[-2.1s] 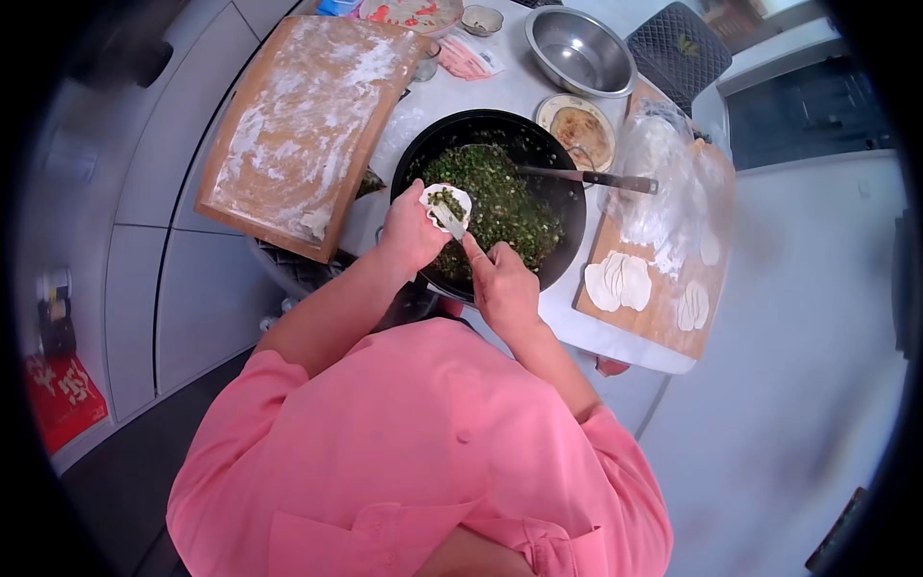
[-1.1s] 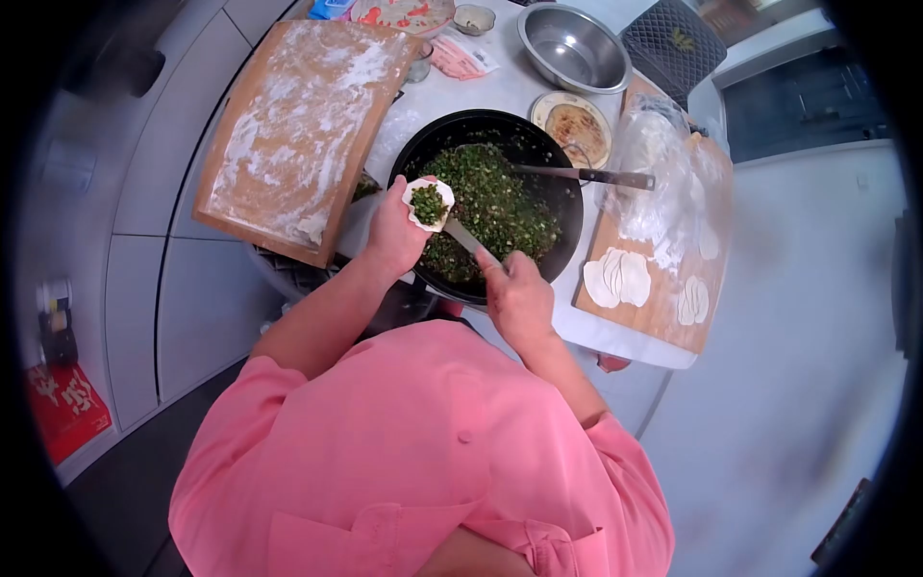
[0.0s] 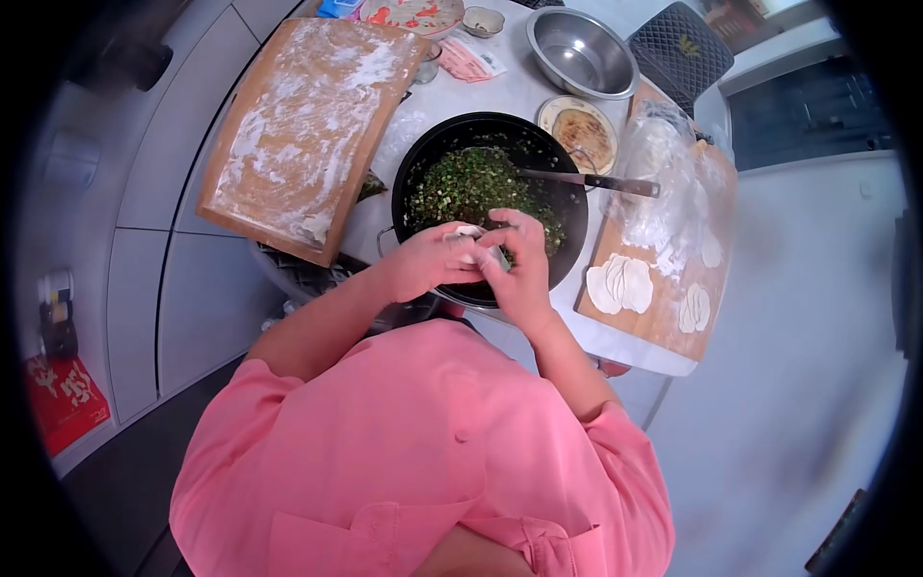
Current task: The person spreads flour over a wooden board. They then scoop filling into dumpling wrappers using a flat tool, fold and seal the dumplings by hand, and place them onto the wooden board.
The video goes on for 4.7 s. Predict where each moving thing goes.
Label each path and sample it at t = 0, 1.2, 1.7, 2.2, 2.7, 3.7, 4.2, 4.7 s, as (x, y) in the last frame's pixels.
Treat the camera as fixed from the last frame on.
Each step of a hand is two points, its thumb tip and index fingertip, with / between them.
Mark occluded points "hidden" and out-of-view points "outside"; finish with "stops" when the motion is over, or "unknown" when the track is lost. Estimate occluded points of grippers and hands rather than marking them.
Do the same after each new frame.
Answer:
dumpling wrapper / dumpling: (467, 238) (454, 261) (446, 277) (411, 249) (317, 206) stops
dumpling wrapper / dumpling: hidden hidden hidden hidden hidden (637, 289) (636, 291) (544, 257)
left hand: (471, 237)/(486, 236) (462, 249)/(487, 254) (446, 239)/(484, 245) (410, 234)/(441, 221) (316, 202)/(319, 196) (319, 213)/(332, 203) (317, 195)/(323, 173) (484, 227)/(500, 219)
right hand: (481, 254)/(488, 247) (473, 237)/(442, 271) (460, 243)/(441, 285) (424, 221)/(417, 267) (420, 221)/(420, 215) (654, 281)/(655, 281) (647, 281)/(649, 283) (581, 246)/(581, 246)

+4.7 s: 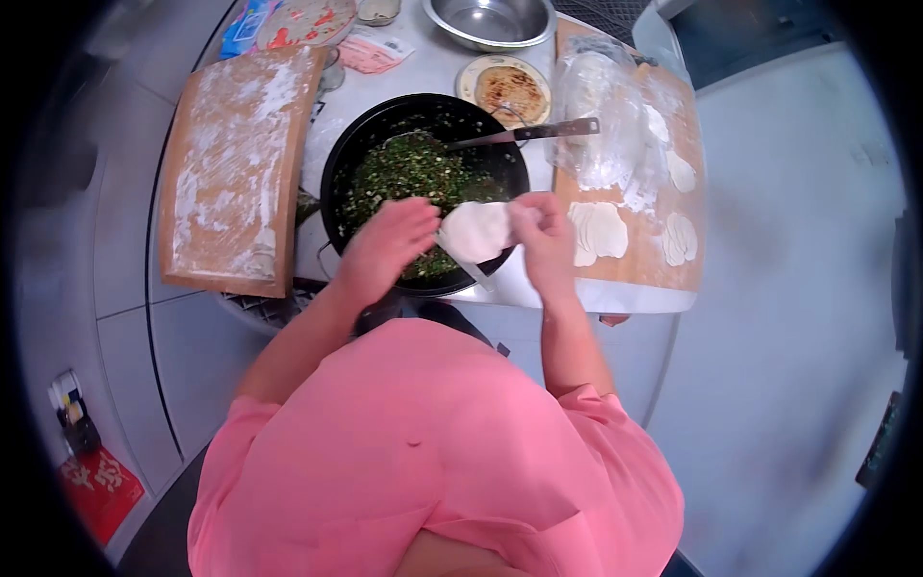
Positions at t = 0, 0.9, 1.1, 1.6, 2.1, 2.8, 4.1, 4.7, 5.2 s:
flat metal filling spatula: (461, 260) (430, 254) (421, 251) (409, 234) (386, 218) (430, 220) (402, 222) (425, 231) (431, 236)
dumpling wrapper / dumpling: (476, 231) (335, 240) (328, 241) (350, 232) (343, 199) (344, 223) (357, 211) (380, 221) (399, 247)
left hand: (401, 218)/(420, 205) (318, 230)/(333, 213) (316, 233)/(326, 218) (332, 225)/(339, 207) (320, 194)/(344, 180) (322, 208)/(344, 194) (318, 194)/(357, 182) (351, 193)/(384, 187) (411, 245)/(425, 232)
right hand: (513, 208)/(514, 207) (434, 254)/(434, 252) (424, 250)/(421, 250) (420, 239)/(412, 242) (435, 252)/(413, 223) (445, 225)/(437, 223) (440, 258)/(415, 230) (417, 257)/(410, 238) (413, 238)/(415, 230)

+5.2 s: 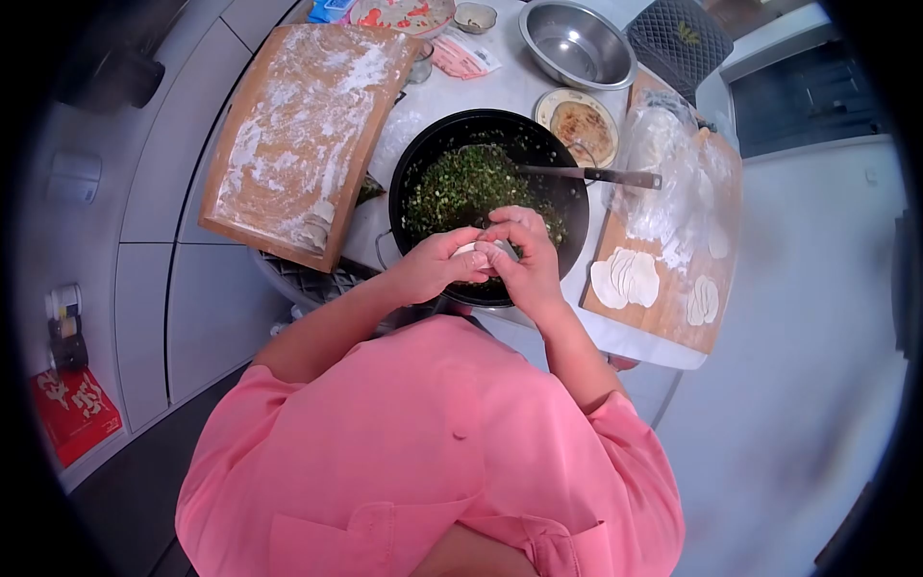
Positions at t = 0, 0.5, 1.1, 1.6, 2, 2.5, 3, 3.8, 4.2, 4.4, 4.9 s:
dumpling wrapper / dumpling: (470, 254) (474, 260) (455, 263) (460, 274) (450, 301) (437, 259) (322, 194) (325, 204) stops
left hand: (486, 255)/(497, 245) (462, 244)/(486, 234) (458, 251)/(484, 250) (461, 245)/(487, 240) (456, 294)/(482, 259) (421, 263)/(434, 243) (318, 183)/(322, 178) (322, 189)/(328, 164) (323, 185)/(326, 159) (331, 202)/(333, 177) (449, 256)/(455, 232)
right hand: (487, 248)/(491, 241) (461, 285)/(482, 229) (471, 240)/(446, 260) (474, 245)/(446, 283) (459, 271)/(444, 271) (408, 279)/(424, 273) (434, 257)/(461, 212) (657, 273)/(660, 271) (653, 260)/(659, 263) (652, 262)/(655, 263) (667, 288)/(669, 285)

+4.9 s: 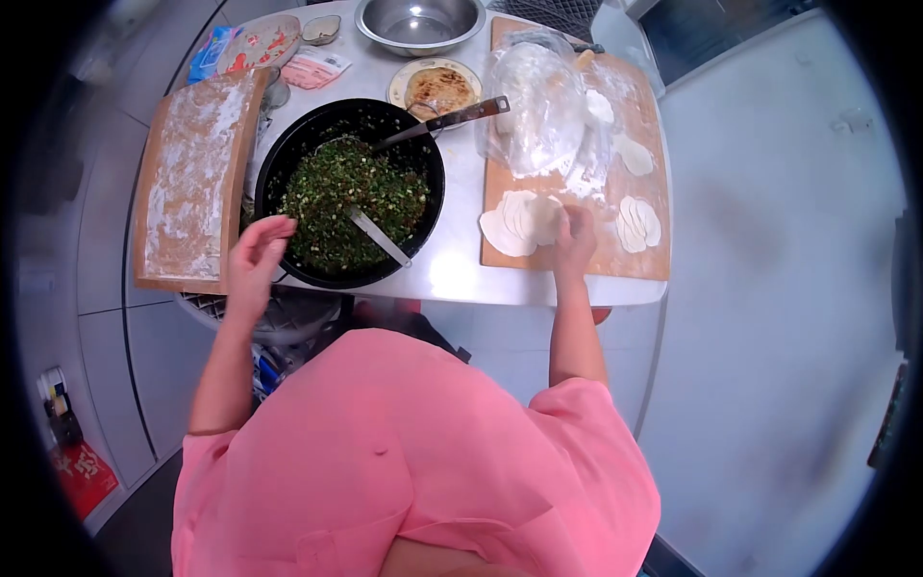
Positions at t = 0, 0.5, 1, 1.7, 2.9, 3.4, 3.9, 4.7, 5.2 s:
flat metal filling spatula: (379, 237) (379, 237) (346, 213) (331, 230) (364, 227) (358, 211) (332, 211) (350, 221) hidden
dumpling wrapper / dumpling: (544, 221) (369, 272) (261, 271) (274, 272) (274, 219) (304, 216) (307, 198) (307, 210) (316, 220)
left hand: (280, 242)/(284, 219) (361, 260)/(380, 259) (238, 257)/(250, 248) (247, 257)/(263, 245) (254, 206)/(263, 193) (279, 200)/(298, 188) (268, 178)/(295, 169) (263, 182)/(303, 176) (301, 208)/(323, 200)
right hand: (563, 213)/(566, 209) (385, 238)/(383, 224) (372, 233)/(368, 224) (334, 234)/(327, 233) (363, 226)/(358, 224) (363, 217)/(354, 214) (361, 242)/(333, 213) (317, 249)/(309, 230) (317, 217)/(320, 197)

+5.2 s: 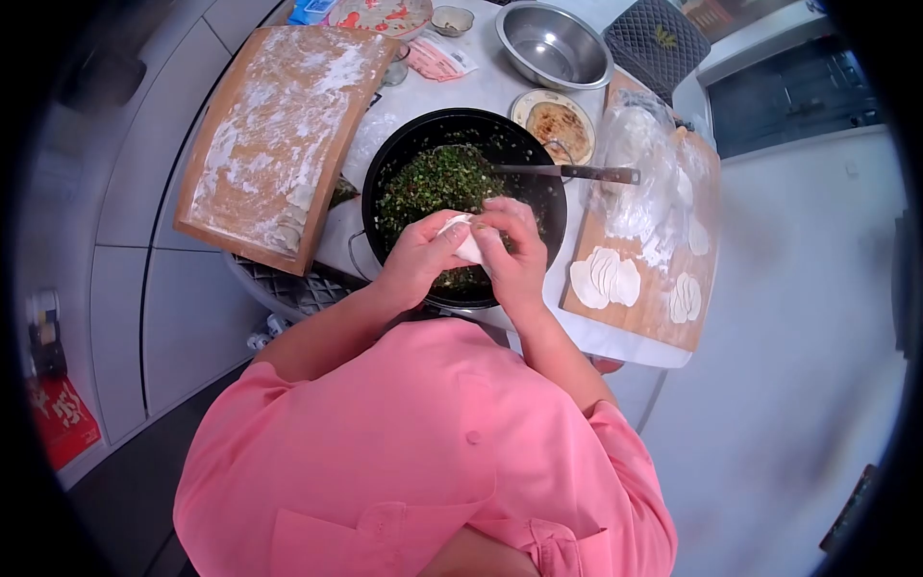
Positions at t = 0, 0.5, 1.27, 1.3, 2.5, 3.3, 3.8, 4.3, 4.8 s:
dumpling wrapper / dumpling: (463, 239) (472, 243) (457, 272) (457, 272) (308, 171) stops
left hand: (465, 227)/(479, 222) (453, 220)/(479, 227) (452, 239)/(491, 234) (453, 239)/(492, 234) (301, 164)/(309, 158) (292, 167)/(295, 152) (282, 208)/(282, 192) (284, 227)/(292, 219) (282, 214)/(289, 211)
right hand: (475, 240)/(484, 222) (455, 256)/(458, 234) (467, 241)/(438, 276) (467, 241)/(439, 277) (402, 239)/(414, 206) (469, 224)/(464, 213) (471, 225)/(464, 216) (455, 218)/(449, 217) (461, 221)/(455, 217)

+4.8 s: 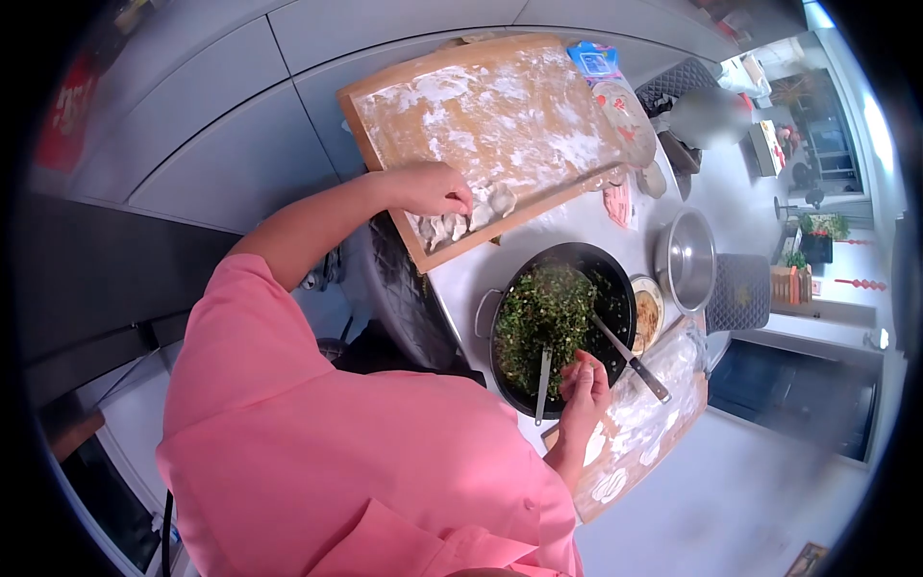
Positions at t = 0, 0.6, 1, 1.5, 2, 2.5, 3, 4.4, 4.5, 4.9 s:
left hand: (459, 213)/(461, 213) (471, 212)/(474, 210) (478, 211)/(482, 209) (483, 216)/(488, 215) (487, 218)/(487, 214) (489, 217)/(486, 213) (504, 206)/(522, 202) (547, 154)/(556, 160) (547, 165)/(556, 172) (542, 174)/(549, 179)
right hand: (588, 364)/(581, 354) (591, 368)/(582, 359) (595, 367)/(584, 357) (595, 368)/(583, 358) (594, 369)/(584, 359) (594, 368)/(585, 359) (594, 368)/(585, 359) (602, 381)/(592, 373) (604, 378)/(594, 370) (602, 372)/(591, 364)

